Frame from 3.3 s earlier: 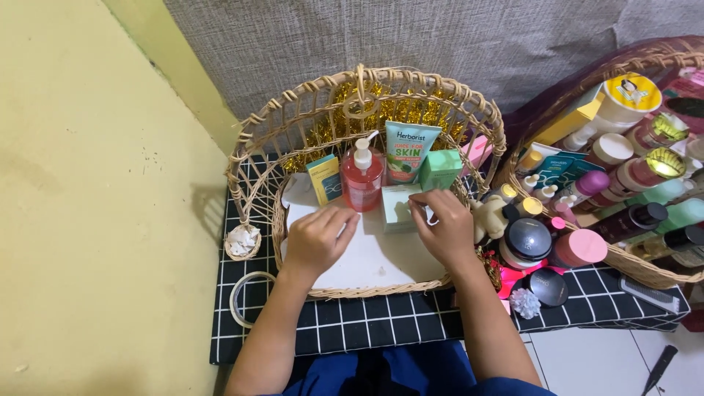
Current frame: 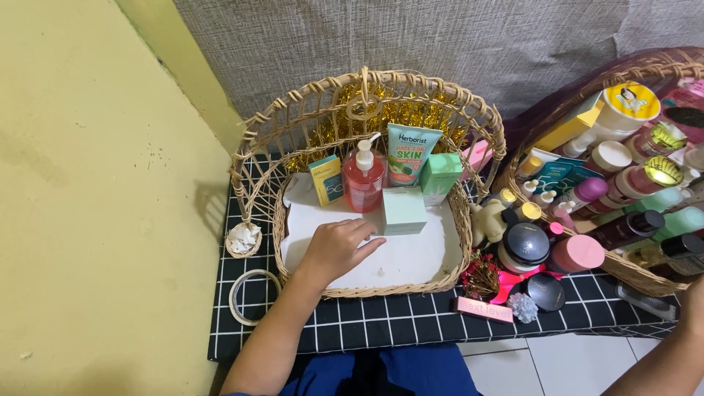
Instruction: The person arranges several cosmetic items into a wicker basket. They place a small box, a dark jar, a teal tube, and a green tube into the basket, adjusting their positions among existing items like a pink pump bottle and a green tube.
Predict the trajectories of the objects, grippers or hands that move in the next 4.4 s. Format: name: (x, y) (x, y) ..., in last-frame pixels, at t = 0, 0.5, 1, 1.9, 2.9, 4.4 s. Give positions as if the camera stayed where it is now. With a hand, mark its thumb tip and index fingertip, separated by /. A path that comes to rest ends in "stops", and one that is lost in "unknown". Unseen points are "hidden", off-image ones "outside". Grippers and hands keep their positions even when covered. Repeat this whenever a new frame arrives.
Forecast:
dark tube with white label: hidden hidden (662, 228) (367, 233) (297, 199) (298, 193)
left hand: (380, 241)/(374, 236) (379, 238)/(374, 235) (378, 236)/(375, 234) (366, 234)/(361, 218) (292, 187)/(285, 184) (299, 188)/(288, 171)

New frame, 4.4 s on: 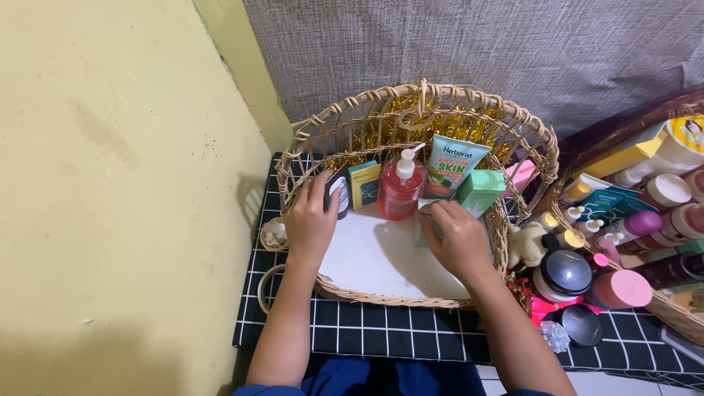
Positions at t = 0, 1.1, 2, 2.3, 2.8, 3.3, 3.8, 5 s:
left hand: (339, 190)/(329, 172) (338, 203)/(330, 171) (338, 205)/(328, 173) (339, 206)/(327, 173) (337, 190)/(322, 171) (334, 186)/(331, 180) (335, 185)/(330, 185) (388, 231)/(394, 218)

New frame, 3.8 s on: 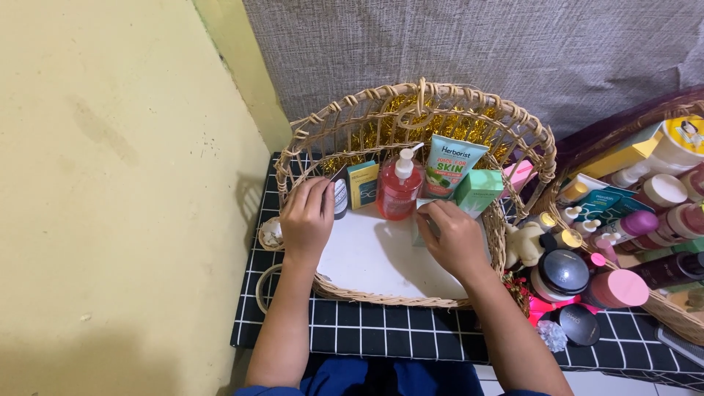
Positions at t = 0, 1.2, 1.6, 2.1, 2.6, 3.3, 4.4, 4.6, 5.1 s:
left hand: (333, 184)/(329, 184) (386, 231)/(392, 217) (391, 235)/(396, 227) (392, 233)/(396, 227) (369, 208)/(370, 200) (343, 275)/(342, 268) (359, 285)/(354, 275) stops
right hand: (420, 218)/(419, 217) (419, 218)/(418, 218) (419, 218)/(418, 218) (421, 221)/(420, 218) (441, 221)/(441, 216) (573, 233)/(571, 228) (619, 204)/(614, 190) (617, 202)/(616, 193) (621, 203)/(613, 201)

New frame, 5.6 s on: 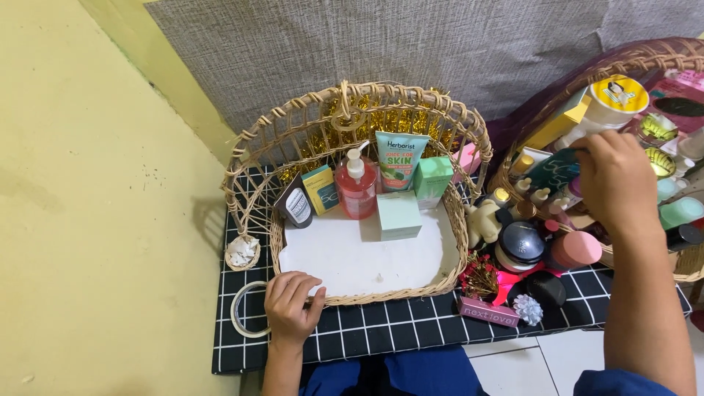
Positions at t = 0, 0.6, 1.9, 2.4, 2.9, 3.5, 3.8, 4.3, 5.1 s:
small teal SPF 50 tube: (554, 169) (557, 175) (341, 233) (338, 236) (322, 213) (323, 209) stops
left hand: (324, 287)/(320, 283) (322, 287)/(319, 286) (328, 247)/(326, 233) (337, 231)/(338, 221) (315, 210)/(314, 202) (317, 204)/(316, 198) stops
right hand: (584, 153)/(578, 147) (607, 157)/(600, 148) (351, 217)/(343, 215) (348, 224)/(340, 222) (386, 198)/(382, 190) (379, 199)/(375, 195) stops

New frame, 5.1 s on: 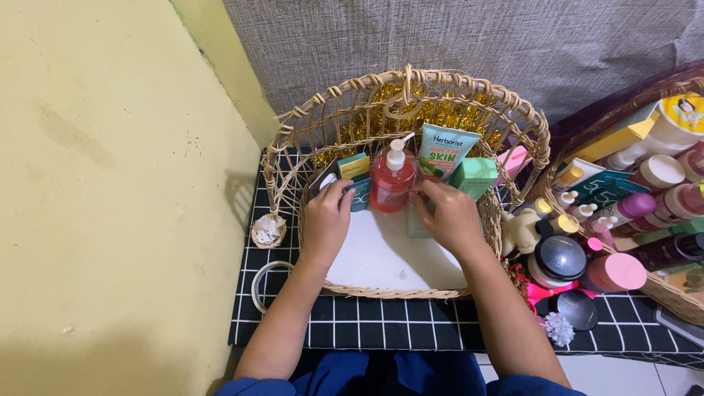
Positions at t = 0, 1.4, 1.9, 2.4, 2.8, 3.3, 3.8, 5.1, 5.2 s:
left hand: (352, 190)/(351, 182) (353, 191)/(355, 184) (353, 191)/(355, 186) (352, 191)/(355, 188) (353, 193)/(354, 187) (354, 192)/(355, 186) (350, 196)/(355, 189) (337, 193)/(338, 191) (325, 197)/(324, 195)

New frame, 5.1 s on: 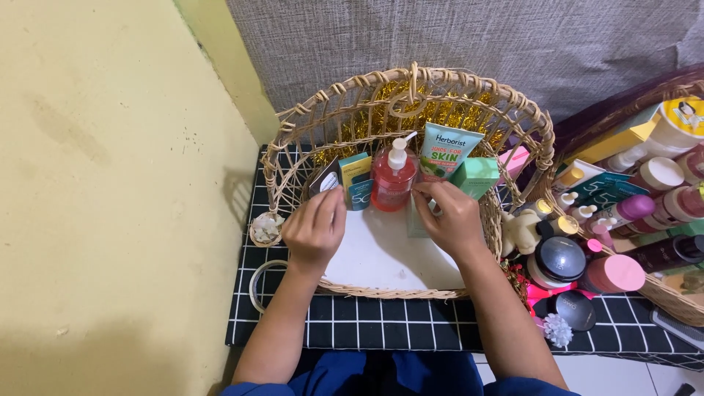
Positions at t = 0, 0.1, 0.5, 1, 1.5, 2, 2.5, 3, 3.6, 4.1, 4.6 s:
silver flower ornament: (557, 330) (557, 330) (557, 330) (557, 330) (557, 330) (557, 330) (557, 330) (557, 330) (557, 330) (601, 344) (553, 276)
left hand: (338, 194)/(339, 192) (326, 197)/(325, 196) (345, 203)/(338, 199) (304, 193)/(282, 197) (293, 188)/(273, 189) (296, 192)/(279, 191) (296, 192)/(280, 192) (295, 193)/(277, 194) (289, 193)/(273, 194) (273, 188)/(257, 185) (271, 188)/(260, 179)
right hand: (416, 191)/(414, 190) (416, 191)/(414, 190) (414, 193)/(413, 192) (435, 193)/(433, 192) (496, 188)/(495, 188) (609, 150)/(598, 152) (621, 145)/(602, 143) (615, 115)/(598, 125) (580, 339)/(609, 335) (577, 344)/(578, 332) (535, 285)/(532, 271)

